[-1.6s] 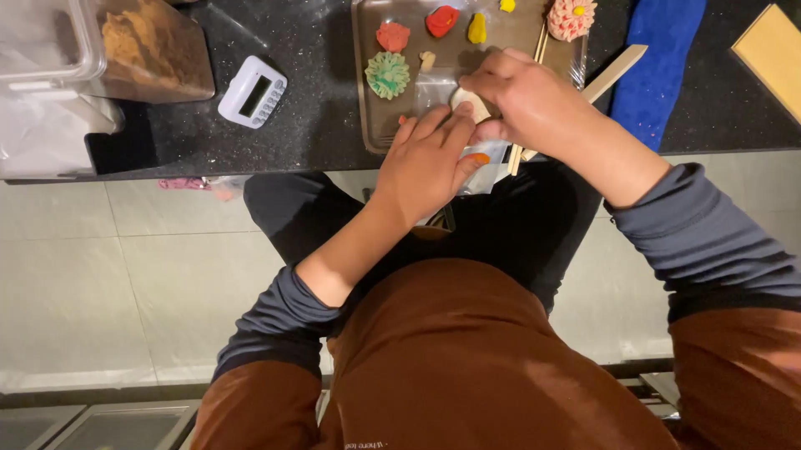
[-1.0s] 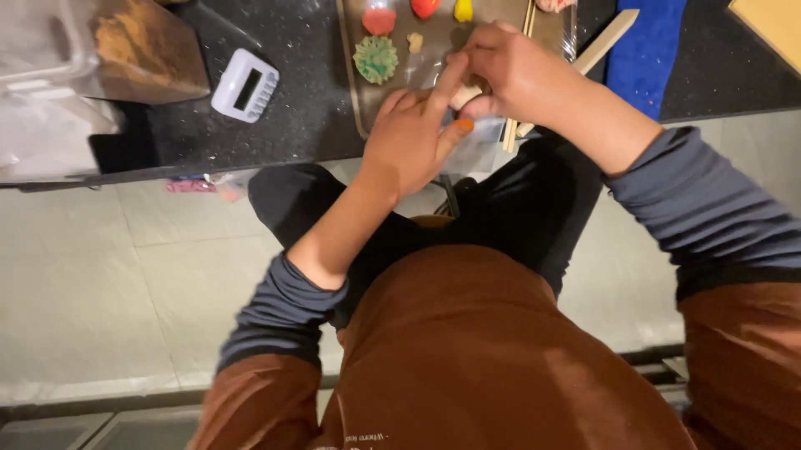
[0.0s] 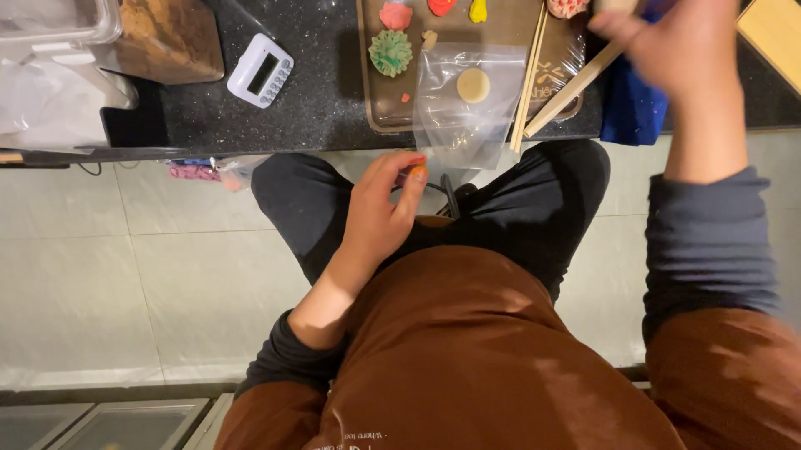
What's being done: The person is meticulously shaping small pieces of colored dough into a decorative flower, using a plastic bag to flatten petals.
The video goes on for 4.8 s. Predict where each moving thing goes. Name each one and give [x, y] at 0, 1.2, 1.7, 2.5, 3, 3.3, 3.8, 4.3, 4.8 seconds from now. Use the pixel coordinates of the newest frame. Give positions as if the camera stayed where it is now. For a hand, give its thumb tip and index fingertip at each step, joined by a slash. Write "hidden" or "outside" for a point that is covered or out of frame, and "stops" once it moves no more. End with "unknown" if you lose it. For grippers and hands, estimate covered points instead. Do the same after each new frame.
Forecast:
round wooden press: [616, 5] [466, 84] hidden hidden hidden hidden hidden hidden hidden
clear plastic bag: [467, 105] [467, 105] [467, 105] [464, 103] [471, 96] [493, 48] [506, 47] [538, 50] [564, 59]
flat cream dough disc: [473, 85] [473, 85] [473, 85] [473, 85] [478, 79] [502, 35] [479, 23] [515, 41] [575, 18]
left hand: [421, 174]/[424, 160] [449, 120]/[469, 79] [396, 175]/[400, 153] [420, 181]/[434, 175] [453, 145]/[449, 123] [483, 79]/[467, 73] [486, 59]/[435, 18] [475, 68]/[471, 25] [439, 80]/[452, 42]
right hand: [573, 32]/outside [454, 89]/[456, 58] [620, 12]/[650, 8] [460, 164]/[458, 137] [509, 66]/[500, 69] [546, 7]/[535, 13] outside outside outside/[715, 3]

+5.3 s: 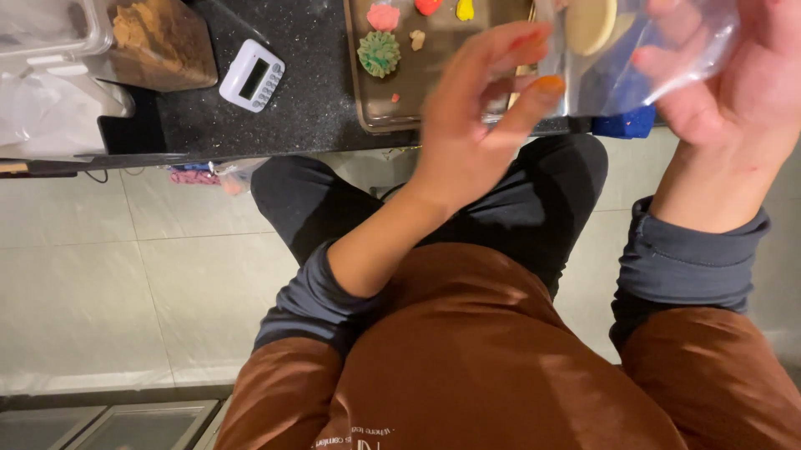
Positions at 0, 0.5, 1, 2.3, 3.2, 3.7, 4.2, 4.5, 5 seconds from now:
clear plastic bag: [626, 53] [611, 65] [588, 57] outside outside stops
flat cream dough disc: [589, 21] [561, 63] [544, 56] [455, 108] [459, 72] stops
red dough lump: [427, 5] [427, 5] [427, 5] [427, 5] [427, 5] [429, 3] [431, 1] outside [445, 57]
left hand: [545, 81]/[531, 34] [536, 50]/[557, 18] [529, 69]/[531, 25] [435, 104]/[445, 85] [371, 124]/[369, 110] [399, 105]/[399, 89] [394, 109]/[399, 97] [395, 111]/[401, 101] [424, 103]/[407, 68]
right hand: outside outside outside [657, 24]/[653, 6] [460, 21]/[450, 10] [404, 14]/[378, 13] outside [443, 12]/outside [452, 61]/[445, 39]

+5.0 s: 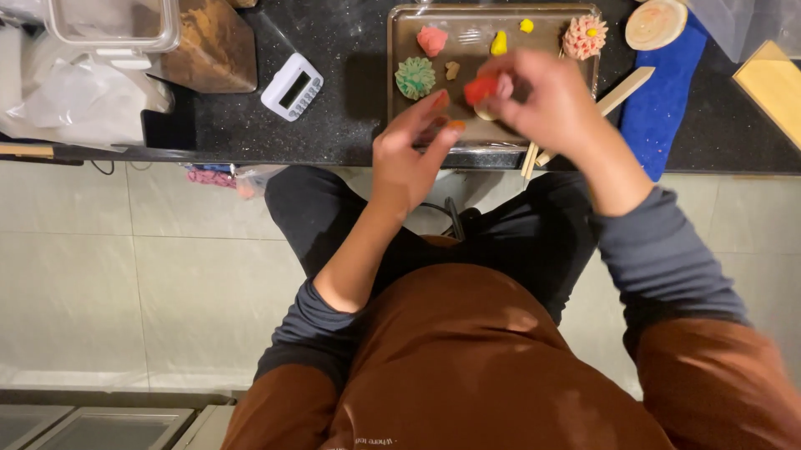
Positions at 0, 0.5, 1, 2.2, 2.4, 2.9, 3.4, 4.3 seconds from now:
red dough lump: [481, 89] [472, 125] [472, 117] [425, 122] [421, 117] [450, 106] [450, 113] [461, 108]
small beige dough piece: [452, 70] [452, 70] [452, 70] [450, 64] [459, 69] [460, 113] [462, 116] hidden
left hand: [455, 129]/[442, 95] [463, 128]/[458, 113] [461, 116]/[460, 104] [429, 128]/[432, 117] [429, 124]/[429, 109] [450, 125]/[451, 106] [445, 117]/[454, 107] [460, 113]/[466, 105]
right hand: [485, 93]/[481, 72] [476, 130]/[484, 107] [499, 117]/[495, 91] [449, 69]/[453, 60] [455, 78]/[460, 76] [463, 119]/[460, 111] [465, 123]/[467, 110] [471, 123]/[470, 99]

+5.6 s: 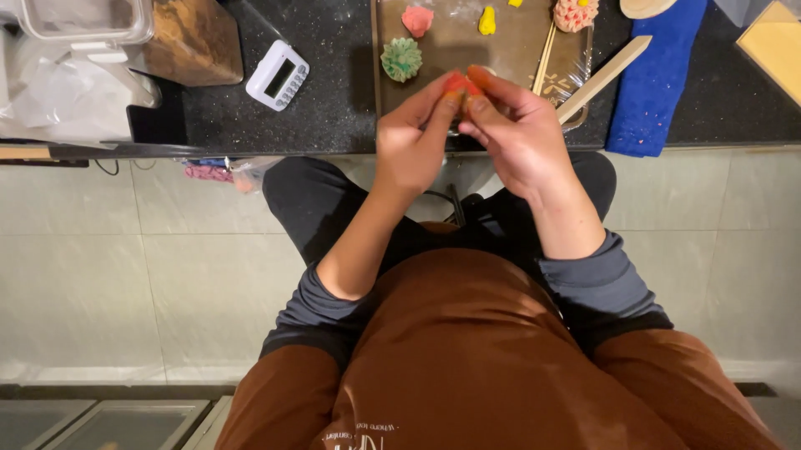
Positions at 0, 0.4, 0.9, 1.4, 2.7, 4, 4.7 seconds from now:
red dough lump: [461, 85] [474, 94] [491, 97] [467, 100] [499, 89] [473, 92] [448, 93]
left hand: [451, 99]/[452, 69] [454, 112]/[460, 86] [458, 118]/[475, 93] [465, 105]/[470, 90] [488, 118]/[485, 72] [458, 100]/[464, 80] [447, 92]/[454, 79]
right hand: [473, 102]/[473, 70] [480, 101]/[466, 87] [490, 92]/[480, 88] [503, 111]/[480, 73] [511, 85]/[503, 80] [495, 104]/[511, 53] [480, 120]/[489, 66]

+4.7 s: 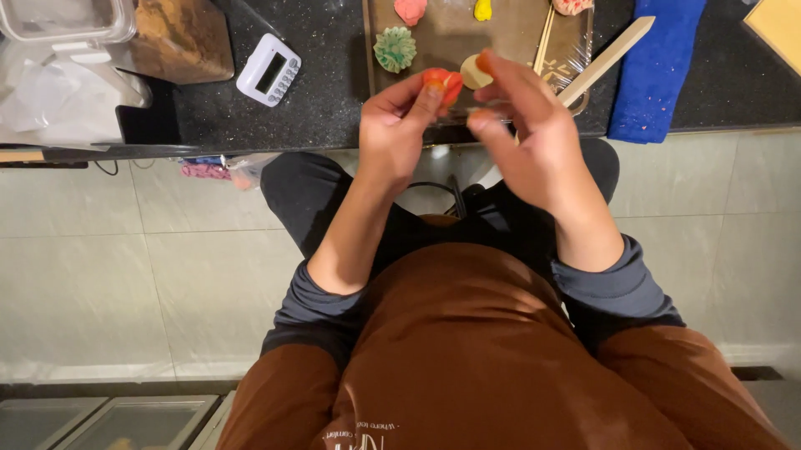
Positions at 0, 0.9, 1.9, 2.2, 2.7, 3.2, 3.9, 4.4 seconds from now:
red dough lump: [442, 86] [451, 92] [461, 92] [469, 99] [458, 104] [470, 104] [440, 87] [452, 93]
left hand: [440, 85]/[448, 72] [451, 88]/[458, 76] [454, 94]/[457, 71] [456, 106]/[466, 84] [451, 113]/[450, 79] [459, 105]/[466, 78] [447, 97]/[432, 63] [458, 107]/[453, 80]
right hand: [475, 114]/[483, 57] [496, 100]/[490, 71] [474, 111]/[486, 85] [471, 114]/[497, 69] [476, 111]/[465, 95] [485, 113]/[467, 95] [689, 29]/[697, 19] [705, 60]/[689, 33]

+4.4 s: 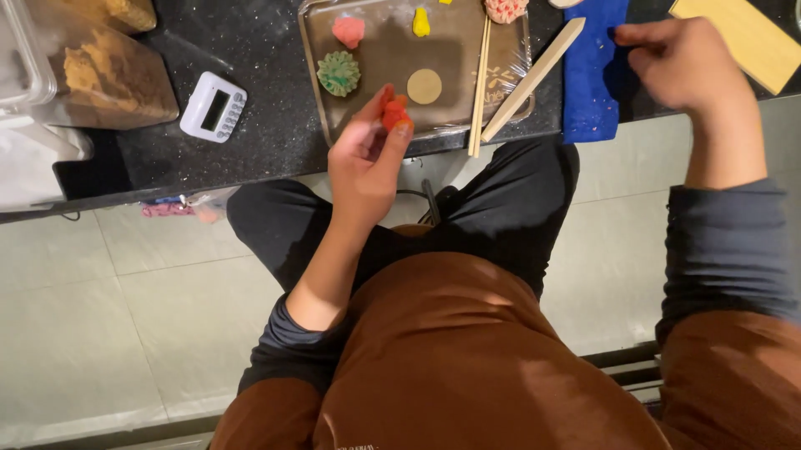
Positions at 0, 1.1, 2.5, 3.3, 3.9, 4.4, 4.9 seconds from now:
red dough lump: [396, 115] [416, 107] [429, 110] [433, 155] [432, 223] [438, 216] [425, 156]
left hand: [403, 129]/[396, 102] [416, 125]/[406, 92] [430, 129]/[418, 95] [431, 160]/[432, 138] [432, 224]/[399, 158] [428, 227]/[436, 193] [424, 168]/[423, 139]
right hand: [638, 54]/[620, 30] [432, 115]/[422, 92] [425, 114]/[426, 98] [432, 169]/[437, 154] [432, 242]/[428, 218] [455, 225]/[454, 217] [440, 168]/[436, 141]

